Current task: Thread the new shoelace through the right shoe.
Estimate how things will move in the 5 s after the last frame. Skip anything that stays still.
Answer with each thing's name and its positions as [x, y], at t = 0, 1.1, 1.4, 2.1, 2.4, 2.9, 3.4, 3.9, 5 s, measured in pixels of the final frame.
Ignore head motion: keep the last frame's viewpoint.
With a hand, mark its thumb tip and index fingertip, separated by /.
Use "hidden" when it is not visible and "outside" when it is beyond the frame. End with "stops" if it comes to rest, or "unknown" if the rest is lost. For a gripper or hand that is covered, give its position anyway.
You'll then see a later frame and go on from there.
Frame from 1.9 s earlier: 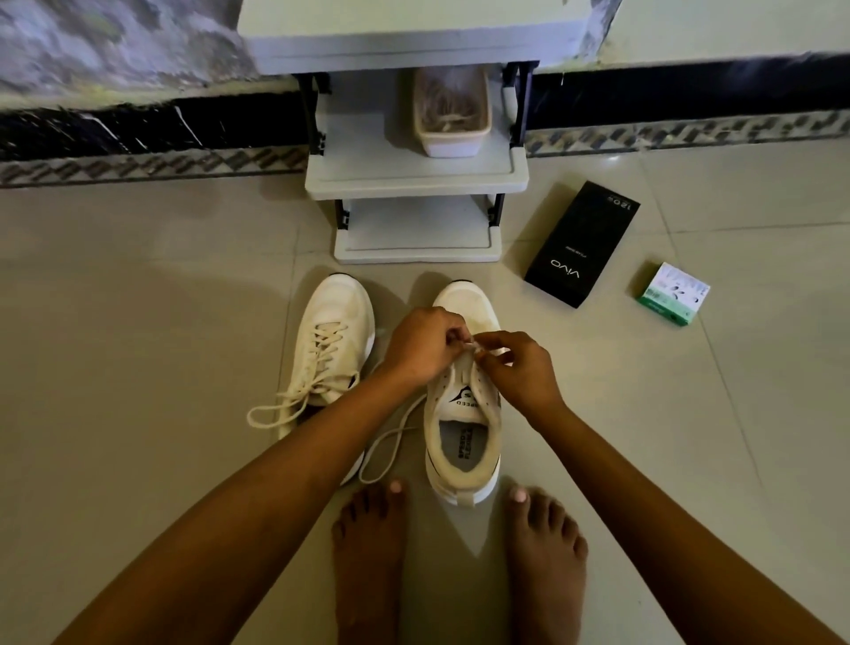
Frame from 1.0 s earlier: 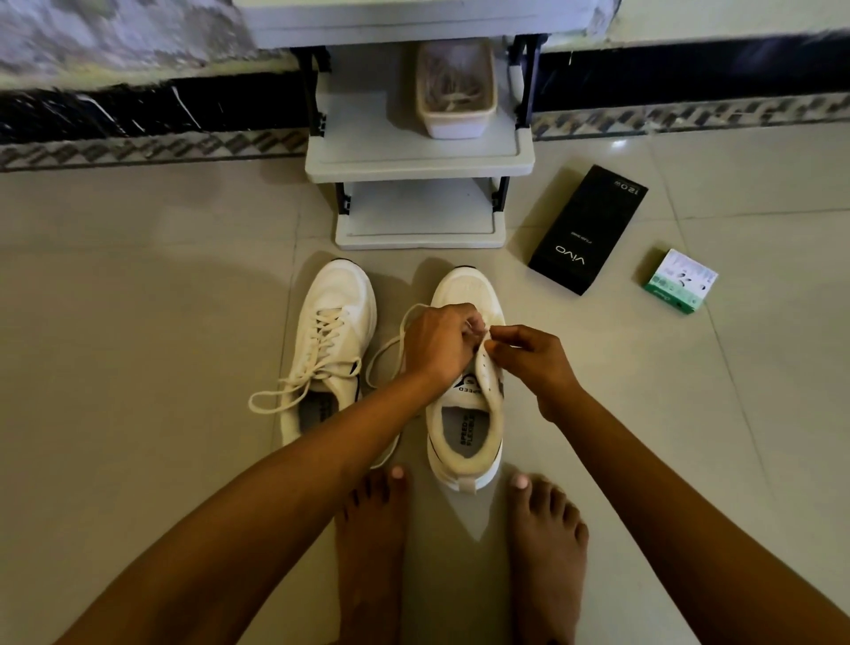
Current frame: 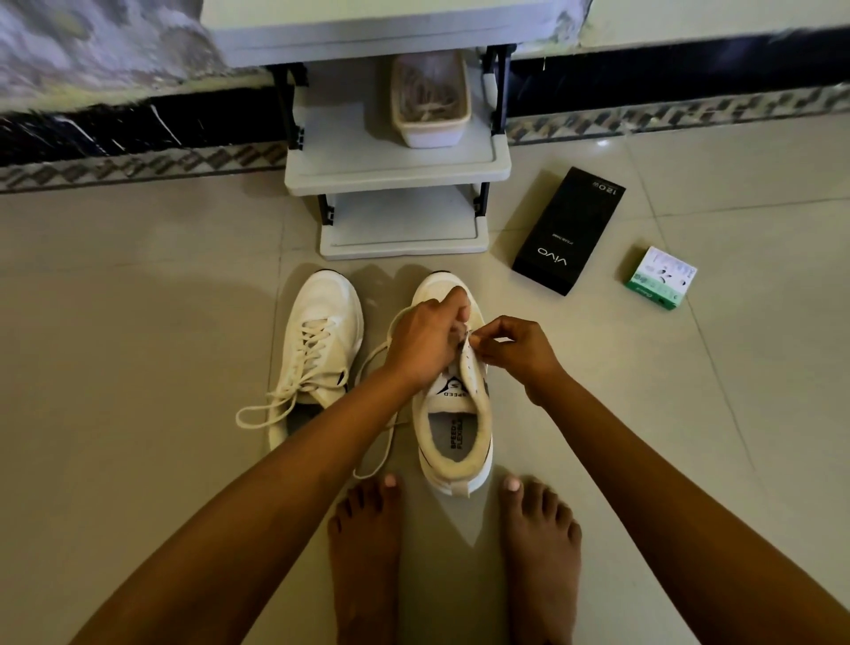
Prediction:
white shoelace: [385, 359] [489, 333] [482, 317] [444, 331] [464, 306] [483, 331] [501, 342] [454, 328] [514, 339]
left hand: [459, 330]/[462, 318] [457, 356]/[446, 309] [454, 357]/[445, 311] [435, 296]/[440, 318] [432, 245]/[440, 269] [353, 301]/[361, 300] [417, 307]/[422, 298] [423, 290]/[437, 284] [424, 348]/[435, 333]
right hand: [469, 339]/[472, 338] [514, 236]/[507, 263] [490, 276]/[483, 297] [545, 318]/[558, 322] [436, 261]/[418, 274] [525, 337]/[543, 326] [476, 292]/[466, 313] [440, 309]/[429, 294] [439, 334]/[432, 341]

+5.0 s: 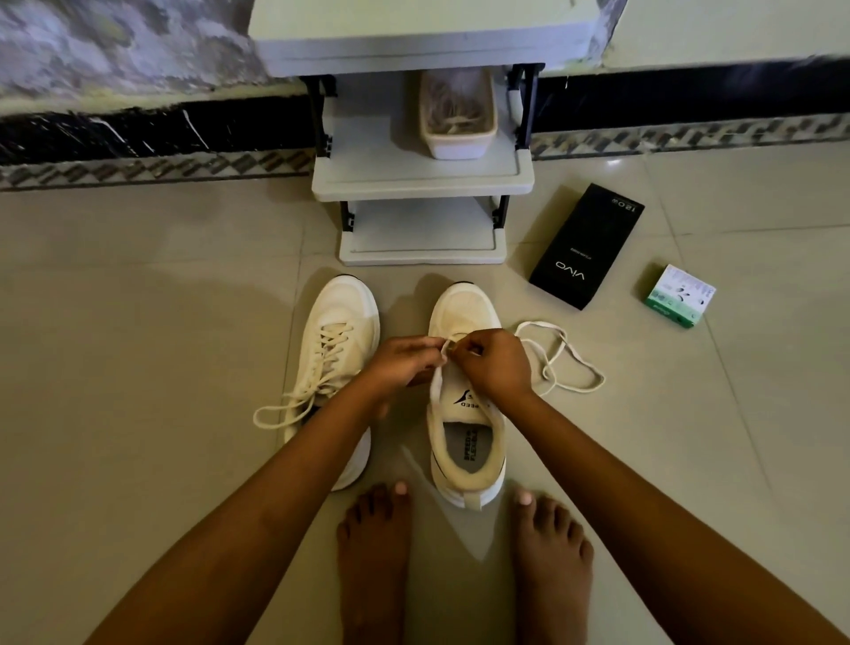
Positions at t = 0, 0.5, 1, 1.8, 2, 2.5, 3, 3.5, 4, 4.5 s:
white shoelace: [531, 351] [463, 341] [462, 340] [433, 320] [424, 316] [478, 340] [494, 352] [498, 349] [504, 342] [515, 340]
left hand: [441, 356]/[452, 342] [390, 255]/[401, 263] [436, 328]/[436, 341] [376, 239]/[381, 246] [349, 240]/[360, 249] [423, 310]/[429, 328] [471, 340]/[481, 330] [472, 346]/[475, 320] [476, 349]/[477, 334] [469, 364]/[456, 321]
right hand: [457, 343]/[449, 349] [454, 368]/[465, 324] [449, 376]/[466, 322] [450, 378]/[470, 321] [448, 380]/[469, 320] [462, 371]/[488, 347] [500, 365]/[486, 362] [497, 360]/[484, 352] [490, 354]/[487, 356] [542, 265]/[532, 270]

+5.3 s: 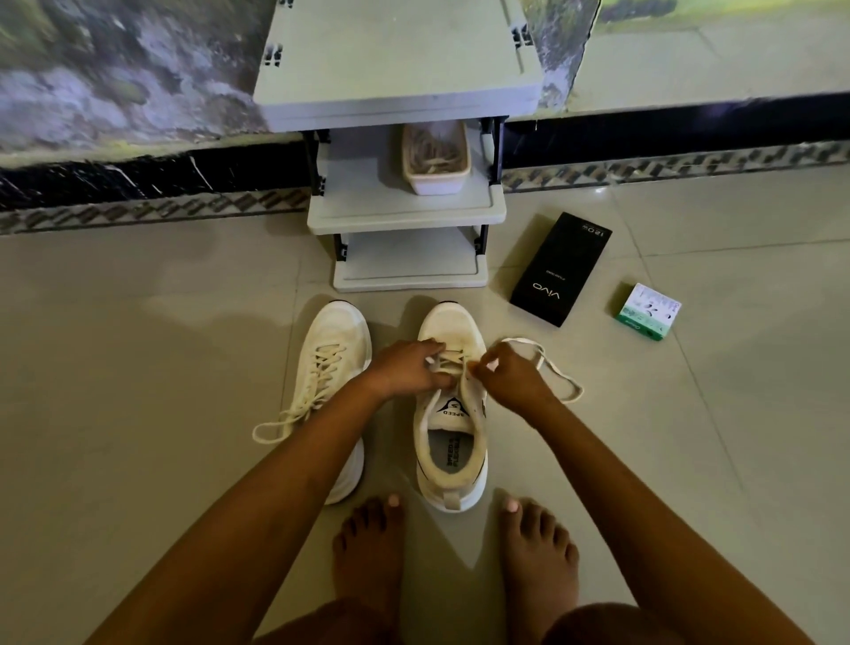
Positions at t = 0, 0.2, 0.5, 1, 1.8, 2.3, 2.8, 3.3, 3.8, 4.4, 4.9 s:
white shoelace: [502, 352] [493, 369] [529, 361] [524, 388] [497, 385] [498, 369] [450, 361] [435, 361] [410, 341] [405, 346] [416, 359]
left hand: [454, 380]/[442, 341] [455, 382]/[443, 341] [456, 379]/[444, 339] [455, 376]/[443, 339] [444, 380]/[433, 364] [422, 375]/[430, 369] [423, 355]/[424, 363] [425, 332]/[422, 338] [359, 264]/[363, 276] [371, 300]/[378, 304] [396, 349]/[407, 331]
right hand: [469, 359]/[482, 362] [475, 348]/[475, 365] [540, 305]/[530, 314] [549, 384]/[547, 386] [459, 353]/[457, 350] [444, 366]/[440, 367] [441, 368]/[454, 336] [439, 387]/[457, 339] [435, 385]/[454, 339] [440, 386]/[457, 339] [438, 397]/[464, 345]

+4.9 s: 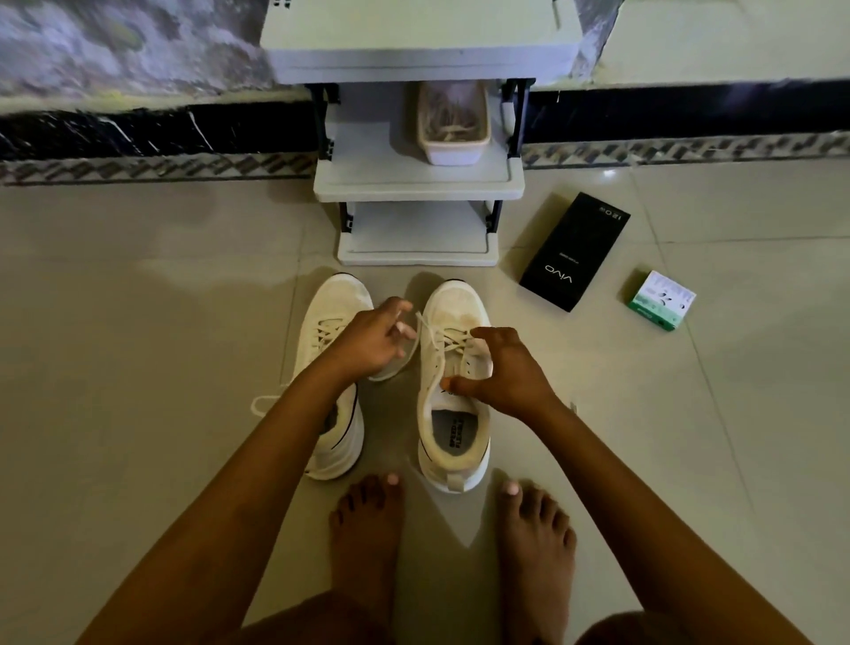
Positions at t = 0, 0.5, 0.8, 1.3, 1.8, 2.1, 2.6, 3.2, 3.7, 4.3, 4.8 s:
white shoelace: [422, 338] [445, 342] [452, 342] [471, 354] [474, 356] [475, 356] [494, 352] [482, 362] [501, 371] [522, 391] [507, 383]
left hand: [402, 326]/[413, 308] [443, 338]/[449, 329] [443, 337]/[450, 328] [465, 354]/[462, 359] [468, 356]/[467, 361] [471, 359]/[473, 359] [464, 387]/[458, 347] [460, 390]/[452, 333] [463, 388]/[455, 332] [464, 390]/[446, 330] [462, 387]/[445, 329]
right hand: [443, 378]/[472, 326] [445, 337]/[442, 340] [460, 335]/[461, 337] [491, 360]/[481, 371] [490, 363]/[475, 359] [481, 356]/[472, 356] [513, 282]/[502, 291] [479, 357]/[482, 361] [485, 338]/[494, 345] [506, 351]/[511, 369] [482, 345]/[486, 349]

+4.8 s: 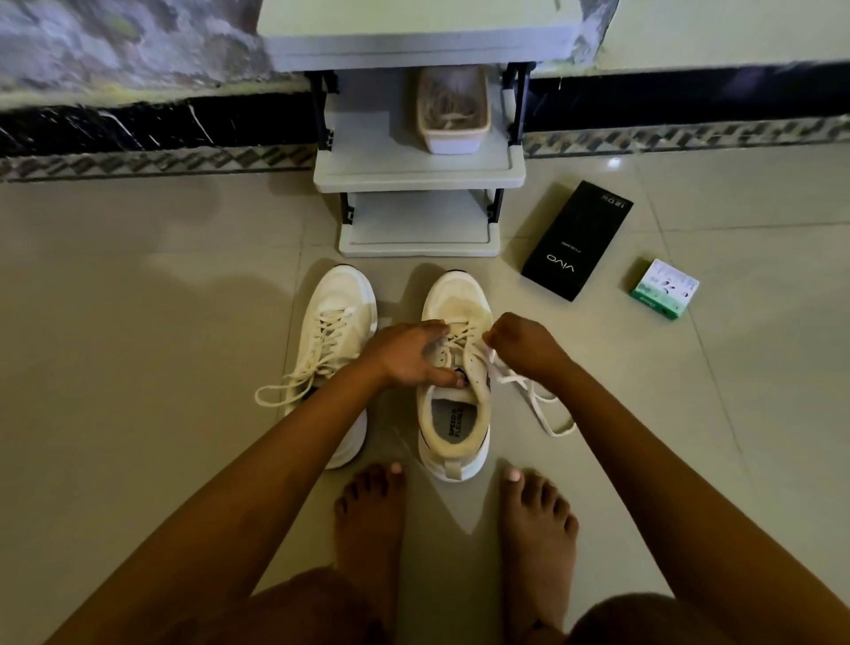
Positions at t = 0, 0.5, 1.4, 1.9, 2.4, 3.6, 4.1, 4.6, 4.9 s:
white shoelace: [509, 372] [494, 310] [484, 353] [458, 329] [501, 342] [455, 336] [418, 324] [427, 339] [416, 334]
left hand: [464, 376]/[447, 319] [493, 321]/[497, 296] [419, 311]/[426, 304] [453, 330]/[449, 316] [426, 362]/[440, 345] [427, 332]/[419, 323] [373, 254]/[382, 262] [416, 305]/[426, 310] [381, 266]/[399, 266]
right hand: [483, 335]/[488, 339] [514, 203]/[483, 206] [523, 326]/[534, 320] [452, 338]/[451, 333] [453, 347]/[445, 349] [443, 372]/[463, 320] [441, 374]/[460, 321] [441, 374]/[470, 319] [441, 374]/[470, 320]

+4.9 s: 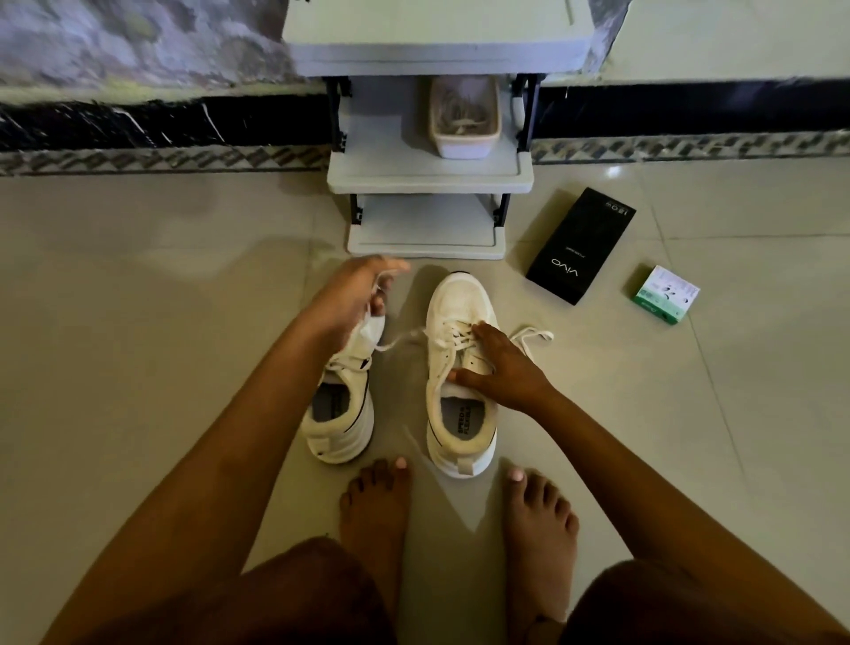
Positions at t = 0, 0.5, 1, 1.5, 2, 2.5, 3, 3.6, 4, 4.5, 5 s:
white shoelace: [425, 332] [472, 339] [484, 352] [483, 355] [518, 339] [498, 357] [528, 357] [507, 386] [511, 358] [504, 331] [494, 344]
left hand: [393, 266]/[410, 267] [457, 339]/[468, 339] [473, 349]/[469, 338] [469, 354]/[475, 349] [472, 367]/[460, 331] [470, 371]/[455, 326] [473, 372]/[452, 326] [471, 373]/[452, 329] [468, 372]/[455, 332] [441, 316]/[444, 340] [418, 312]/[433, 309]
right hand: [448, 372]/[476, 321] [486, 355]/[485, 365] [494, 357]/[485, 361] [492, 357]/[486, 358] [597, 249]/[586, 250] [499, 314]/[491, 338] [569, 293]/[568, 315] [490, 358]/[495, 360] [535, 276]/[515, 279] [558, 286]/[546, 263] [559, 326]/[539, 321]

